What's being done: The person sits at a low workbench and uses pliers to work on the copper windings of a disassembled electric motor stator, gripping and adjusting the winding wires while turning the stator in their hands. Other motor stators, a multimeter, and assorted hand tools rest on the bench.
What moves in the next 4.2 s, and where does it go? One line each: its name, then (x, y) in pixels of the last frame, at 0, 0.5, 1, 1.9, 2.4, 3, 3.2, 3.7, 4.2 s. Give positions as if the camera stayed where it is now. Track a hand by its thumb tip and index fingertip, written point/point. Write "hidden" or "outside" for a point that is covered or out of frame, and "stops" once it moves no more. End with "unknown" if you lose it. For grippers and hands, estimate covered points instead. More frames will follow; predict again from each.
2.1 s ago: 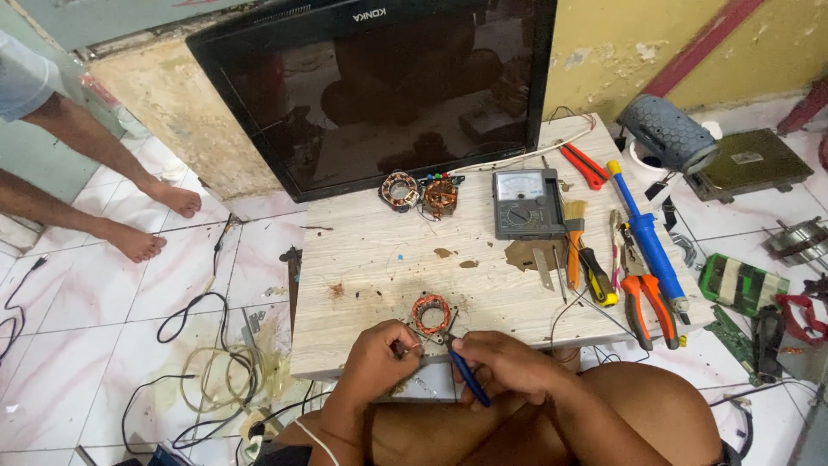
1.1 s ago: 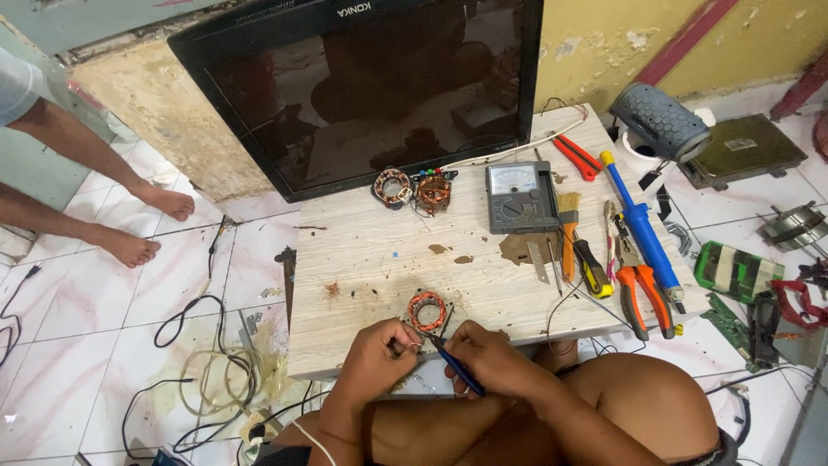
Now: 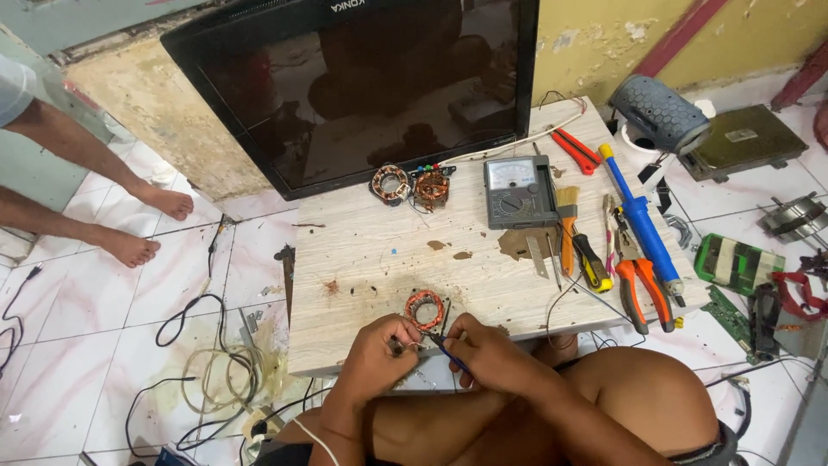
motor stator with orange copper windings: (424, 311) (425, 311) (423, 309) (425, 312) (424, 311) (426, 311) (429, 313) (419, 321) (424, 328)
small blue-handled pliers: (448, 349) (444, 347) (457, 346) (472, 311) (467, 307) (467, 318) (462, 320) (483, 352) (453, 344)
left hand: (413, 357)/(405, 354) (414, 356)/(403, 354) (398, 339)/(393, 338) (423, 337)/(424, 322) (424, 335)/(423, 324) (437, 345)/(415, 280) (429, 338)/(422, 280) (424, 349)/(421, 294) (427, 360)/(433, 304)
right hand: (450, 344)/(453, 350) (447, 345)/(451, 352) (457, 340)/(460, 346) (474, 312)/(476, 315) (471, 313)/(475, 316) (469, 309)/(466, 304) (467, 309)/(461, 305) (481, 333)/(476, 344) (462, 350)/(463, 356)

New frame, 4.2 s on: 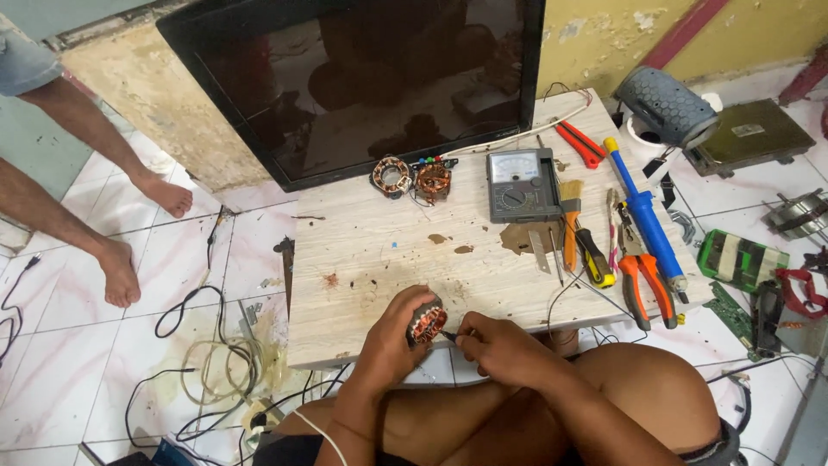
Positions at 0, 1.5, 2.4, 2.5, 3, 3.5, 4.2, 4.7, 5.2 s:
small blue-handled pliers: (454, 338) (449, 325) (464, 327) (471, 319) (474, 307) (462, 325) (453, 328) (469, 317) (466, 318)
left hand: (427, 353)/(434, 297) (432, 331)/(411, 289) (422, 323)/(422, 318) (417, 321)/(418, 317) (420, 321)/(427, 304) (421, 314)/(424, 309) (420, 312)/(423, 308) (402, 304)/(403, 295) (417, 308)/(417, 305)
right hand: (464, 344)/(464, 349) (460, 328)/(458, 334) (460, 347)/(462, 332) (460, 354)/(465, 329) (471, 324)/(468, 302) (460, 339)/(453, 309) (450, 339)/(449, 319) (462, 328)/(460, 300) (458, 329)/(454, 301)

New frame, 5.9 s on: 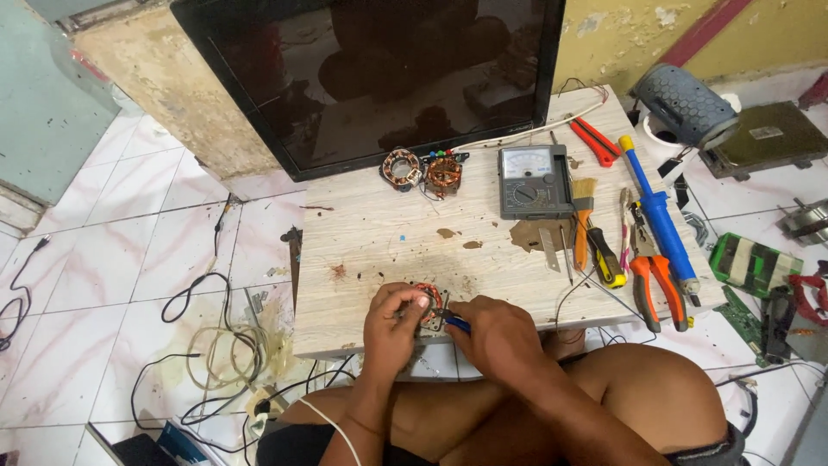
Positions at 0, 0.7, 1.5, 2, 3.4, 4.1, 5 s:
motor stator with orange copper windings: (427, 307) (426, 307) (427, 297) (427, 297) (452, 295) (434, 310) (434, 306)
small blue-handled pliers: (455, 320) (482, 304) (479, 301) (479, 293) (478, 285) (458, 303) (461, 301)
left hand: (423, 300)/(425, 297) (417, 306)/(419, 294) (437, 316)/(436, 321) (419, 297)/(420, 294) (426, 304)/(425, 305) (410, 304)/(417, 303) (421, 303)/(418, 294)
right hand: (454, 327)/(450, 309) (476, 312)/(481, 285) (470, 315)/(476, 289) (458, 311)/(472, 282) (467, 300)/(473, 273) (438, 336)/(456, 286) (436, 334)/(460, 287)

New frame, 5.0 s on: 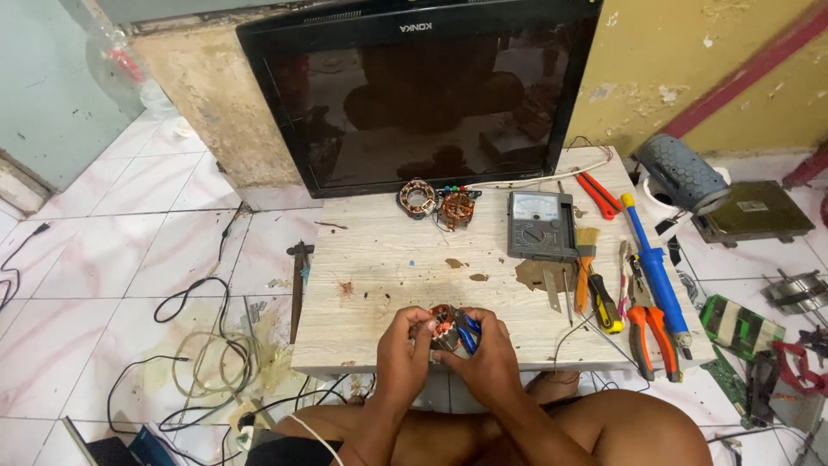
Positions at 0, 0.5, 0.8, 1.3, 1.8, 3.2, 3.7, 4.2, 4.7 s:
small blue-handled pliers: (466, 330) (479, 339) (481, 341) (479, 338) (493, 353) (475, 356) (479, 356) (487, 351) (477, 357)
left hand: (431, 327)/(429, 318) (444, 336)/(442, 325) (446, 340)/(448, 329) (425, 329)/(424, 312) (428, 333)/(430, 324) (446, 345)/(453, 341) stops
right hand: (439, 360)/(467, 317) (456, 370)/(478, 327) (461, 370)/(480, 331) (459, 363)/(484, 326) (488, 369)/(490, 343) (473, 371)/(476, 353) (473, 368)/(479, 349) (479, 365)/(484, 340) (473, 367)/(478, 344)

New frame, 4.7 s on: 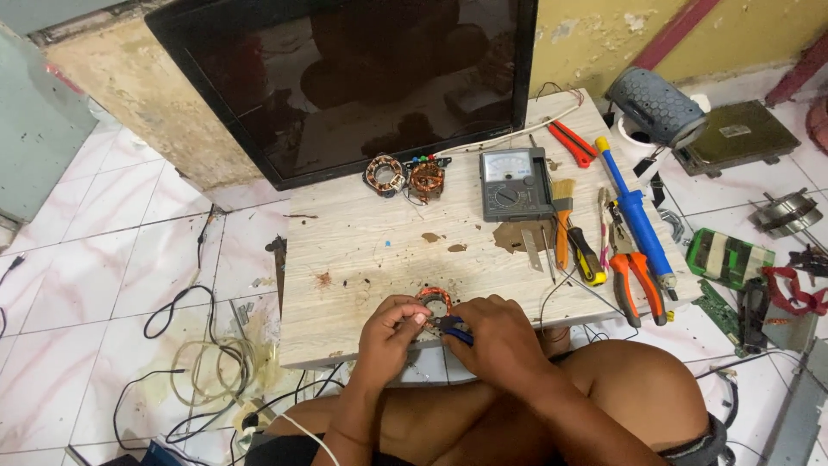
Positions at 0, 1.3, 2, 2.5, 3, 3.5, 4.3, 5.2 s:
motor stator with orange copper windings: (433, 309) (427, 300) (429, 299) (429, 302) (428, 300) (420, 298) (401, 288) (429, 297)
small blue-handled pliers: (455, 330) (460, 304) (462, 305) (460, 306) (461, 305) (466, 297) (465, 288) (467, 295)
left hand: (420, 319)/(430, 317) (423, 327)/(430, 311) (421, 326)/(422, 326) (423, 332)/(428, 314) (430, 330)/(427, 308) (432, 328)/(429, 297) (417, 305)/(399, 293) (437, 327)/(417, 330)
right hand: (452, 341)/(455, 317) (445, 335)/(459, 291) (442, 331)/(461, 292) (440, 332)/(461, 294) (444, 327)/(463, 290) (446, 316)/(461, 293) (450, 299)/(454, 290) (449, 310)/(454, 285)

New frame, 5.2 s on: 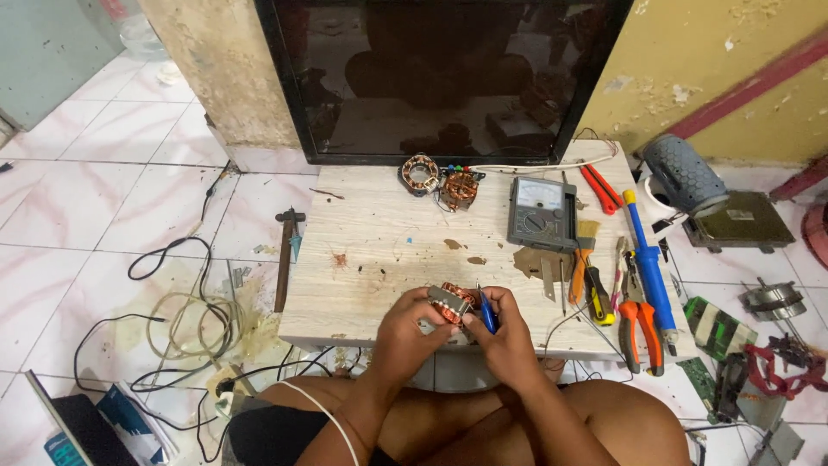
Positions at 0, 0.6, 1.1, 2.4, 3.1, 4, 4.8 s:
motor stator with orange copper windings: (450, 304) (435, 305) stops
small blue-handled pliers: (486, 311) (488, 316) (475, 326) (474, 326) (474, 340) (470, 322) (470, 325)
left hand: (453, 335)/(434, 333) (441, 326)/(432, 284) (432, 319)/(435, 284) (440, 320)/(439, 285) (438, 315)/(436, 284) (435, 318)/(438, 296) (436, 319)/(438, 296)
right hand: (466, 321)/(475, 298) (470, 325)/(480, 303) (466, 340)/(470, 305) (463, 332)/(462, 326) (474, 314)/(455, 329) (458, 333)/(465, 302) (460, 337)/(465, 304)

